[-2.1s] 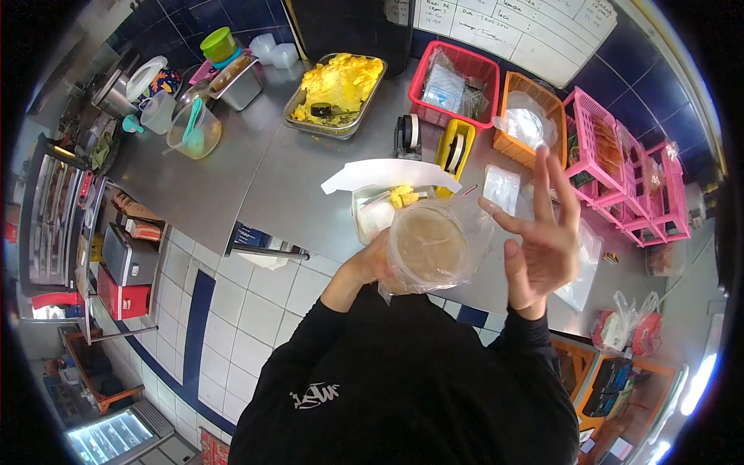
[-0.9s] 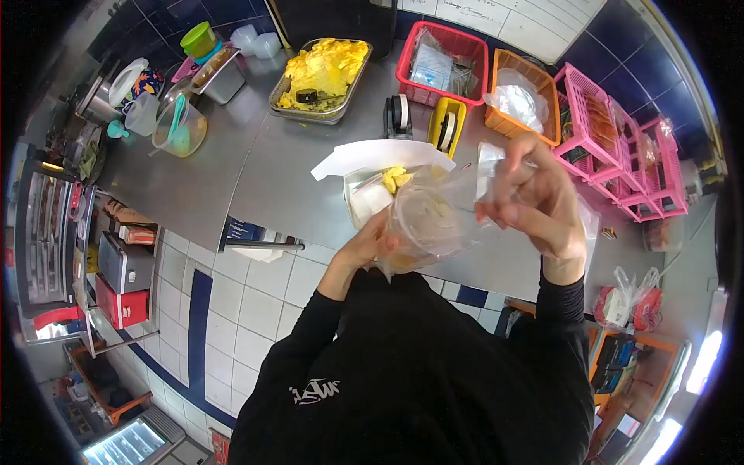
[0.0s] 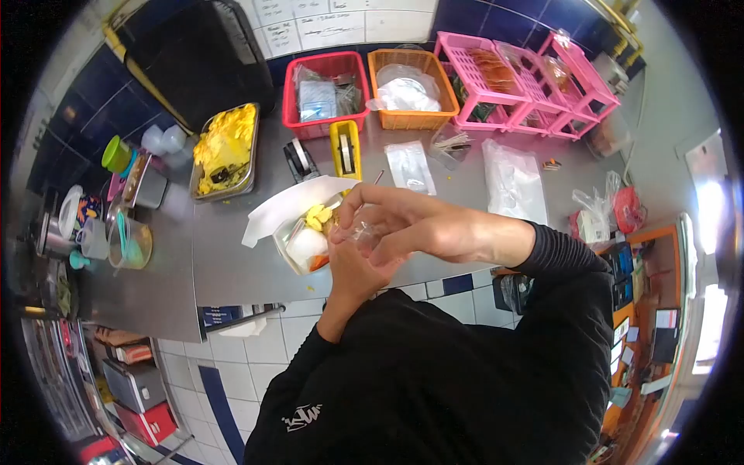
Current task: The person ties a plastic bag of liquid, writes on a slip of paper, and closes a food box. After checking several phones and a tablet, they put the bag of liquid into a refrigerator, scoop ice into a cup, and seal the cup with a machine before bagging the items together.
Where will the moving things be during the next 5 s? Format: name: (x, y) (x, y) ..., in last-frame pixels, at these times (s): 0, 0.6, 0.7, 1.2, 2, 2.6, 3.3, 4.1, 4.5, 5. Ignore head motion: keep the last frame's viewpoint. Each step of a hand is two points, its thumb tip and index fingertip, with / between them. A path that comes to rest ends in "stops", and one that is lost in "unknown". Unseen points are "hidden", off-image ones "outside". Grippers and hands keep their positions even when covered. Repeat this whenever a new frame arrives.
drink cup in clear plastic bag: (372, 232) (417, 270) (407, 272) (432, 155) (410, 252) (442, 318) (427, 282) (445, 212) (438, 214) (438, 214)
dark pen: (379, 178) (379, 178) (379, 178) (379, 178) (379, 178) (379, 178) (379, 178) (379, 178) (362, 212) (373, 253)
left hand: (402, 248)/(393, 231) (429, 281)/(432, 269) (417, 284)/(420, 274) (442, 136)/(437, 142) (435, 260)/(432, 252) (452, 320)/(465, 307) (435, 278)/(445, 273) (450, 223)/(450, 208) (352, 276)/(341, 265) (356, 277)/(341, 262)
right hand: (370, 257)/(351, 231) (510, 286)/(513, 265) (525, 319)/(546, 290) (386, 212)/(396, 186) (466, 236)/(495, 232) (468, 320)/(466, 308) (455, 278)/(456, 268) (459, 214)/(461, 212) (381, 220)/(378, 209) (376, 260)/(380, 253)

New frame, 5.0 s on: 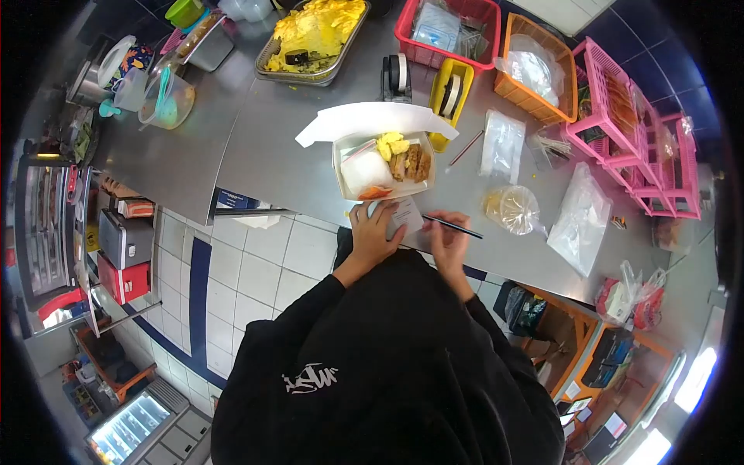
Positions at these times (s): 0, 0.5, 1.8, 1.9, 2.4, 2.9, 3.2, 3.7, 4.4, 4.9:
dark pen: (452, 226) (426, 225) (425, 229) (433, 226) (437, 229) (449, 219) (445, 166) stops
left hand: (403, 227)/(396, 206) (400, 229)/(396, 204) (402, 237)/(396, 205) (403, 236)/(396, 204) (403, 236)/(396, 204) (369, 212)/(357, 190) (322, 129)/(317, 118) (327, 126)/(324, 112) (370, 198)/(347, 155) (350, 202)/(343, 163)
right hand: (434, 222)/(442, 218) (411, 220)/(415, 216) (411, 225)/(417, 222) (413, 223)/(419, 220) (419, 223)/(423, 221) (452, 218)/(452, 199) (445, 137)/(445, 112) (429, 127)/(431, 118) (439, 171)/(427, 157) (416, 187)/(414, 161)

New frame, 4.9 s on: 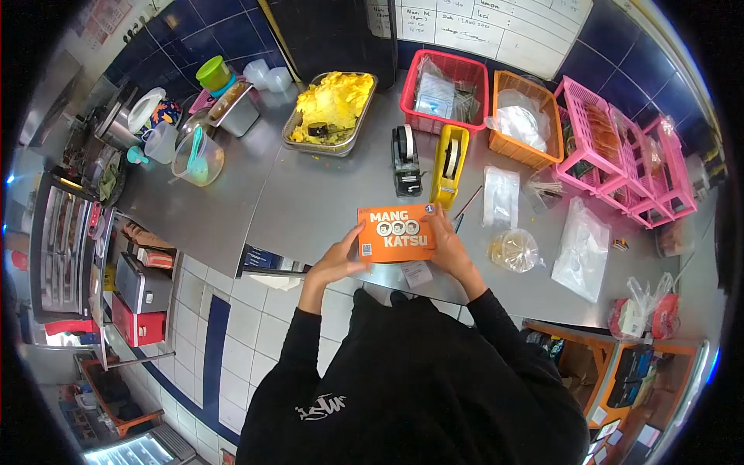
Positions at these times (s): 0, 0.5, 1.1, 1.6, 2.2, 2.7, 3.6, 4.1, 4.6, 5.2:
orange and white food box: (396, 232) (400, 232) (410, 231) (408, 229) (405, 224) (401, 220) (409, 225) (398, 222) (415, 232) hidden
short paper order slip: (416, 273) (416, 273) (416, 273) (416, 273) (416, 273) (417, 234) (414, 234) (408, 231) (415, 237) (415, 237)
left hand: (372, 256)/(364, 224) (384, 264)/(382, 209) (402, 264)/(401, 220) (412, 255)/(400, 215) (401, 254)/(420, 240) (379, 227)/(374, 203) (407, 240)/(410, 219) (405, 239)/(401, 207) (399, 229)/(404, 217) (523, 390)/(523, 386)
right hand: (427, 241)/(424, 218) (428, 256)/(405, 217) (462, 182)/(461, 185) (457, 197)/(460, 200) (422, 253)/(438, 223) (417, 241)/(445, 210) (445, 202)/(449, 206) (427, 225)/(430, 221) (456, 276)/(463, 281) outside

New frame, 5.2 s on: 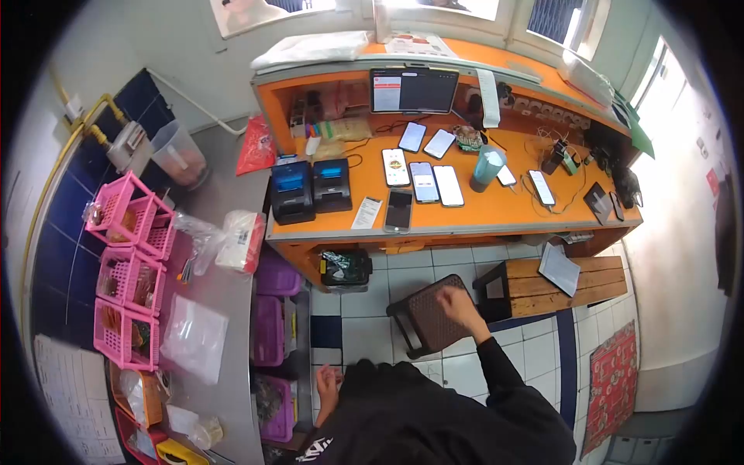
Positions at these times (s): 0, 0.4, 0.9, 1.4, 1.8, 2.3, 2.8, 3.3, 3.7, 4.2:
takeaway box in tied plastic bag: (236, 241) (236, 241) (236, 241) (236, 241) (236, 241) (238, 238) (243, 247) (254, 152) (395, 46) (424, 41)
left hand: (333, 370)/(332, 365) (342, 299)/(348, 301) (333, 266)/(335, 267) (327, 261)/(327, 265) (322, 253)/(318, 259) (242, 238)/(231, 236) (228, 244)/(214, 254) (222, 132)/(215, 131) (357, 41)/(348, 26) (294, 130)/(301, 122)
right hand: (440, 293)/(440, 292) (440, 198)/(436, 188) (433, 193)/(427, 182) (424, 110)/(425, 100) (418, 135)/(426, 111) (388, 117)/(391, 108) (408, 125)/(411, 115) (319, 154)/(330, 133) (412, 42)/(418, 45) (438, 28)/(433, 34)

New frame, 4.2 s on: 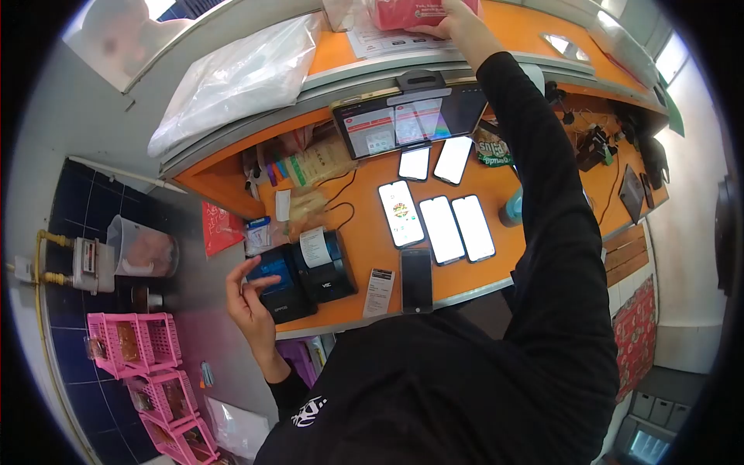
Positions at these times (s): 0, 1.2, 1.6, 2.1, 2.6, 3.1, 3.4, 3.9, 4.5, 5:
long printed receipt: (314, 248) (330, 267) (342, 380) outside outside outside outside outside outside outside
left hand: (245, 281)/(248, 261) (340, 306)/(322, 285) (341, 391)/(325, 374) outside outside outside outside outside outside outside
right hand: outside (336, 268)/(342, 235) (342, 380)/(341, 355) outside outside outside outside outside outside unknown

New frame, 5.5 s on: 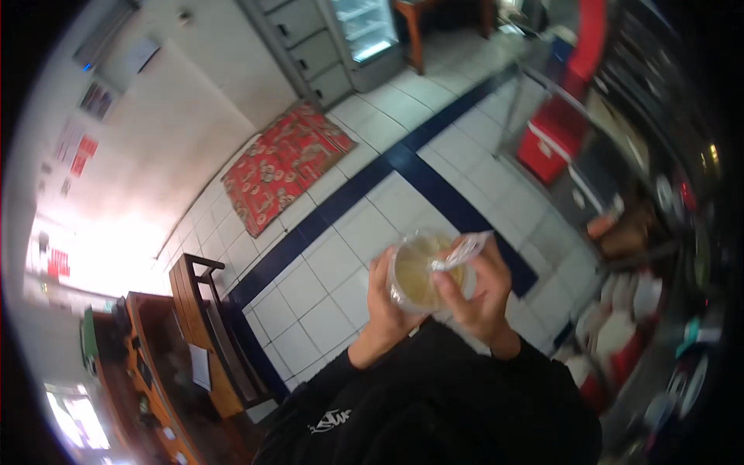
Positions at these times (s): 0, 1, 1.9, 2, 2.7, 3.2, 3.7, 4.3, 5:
drink cup in clear plastic bag: (428, 273) (423, 26) outside outside outside outside outside outside outside
glass refrigerator door: (364, 26) (364, 26) (364, 26) (364, 26) (364, 26) (364, 26) outside outside outside
left hand: (442, 293)/(392, 251) (413, 0)/outside outside outside outside outside outside outside outside
right hand: (436, 275)/(441, 259) (417, 2)/(412, 2) outside outside outside outside outside outside outside

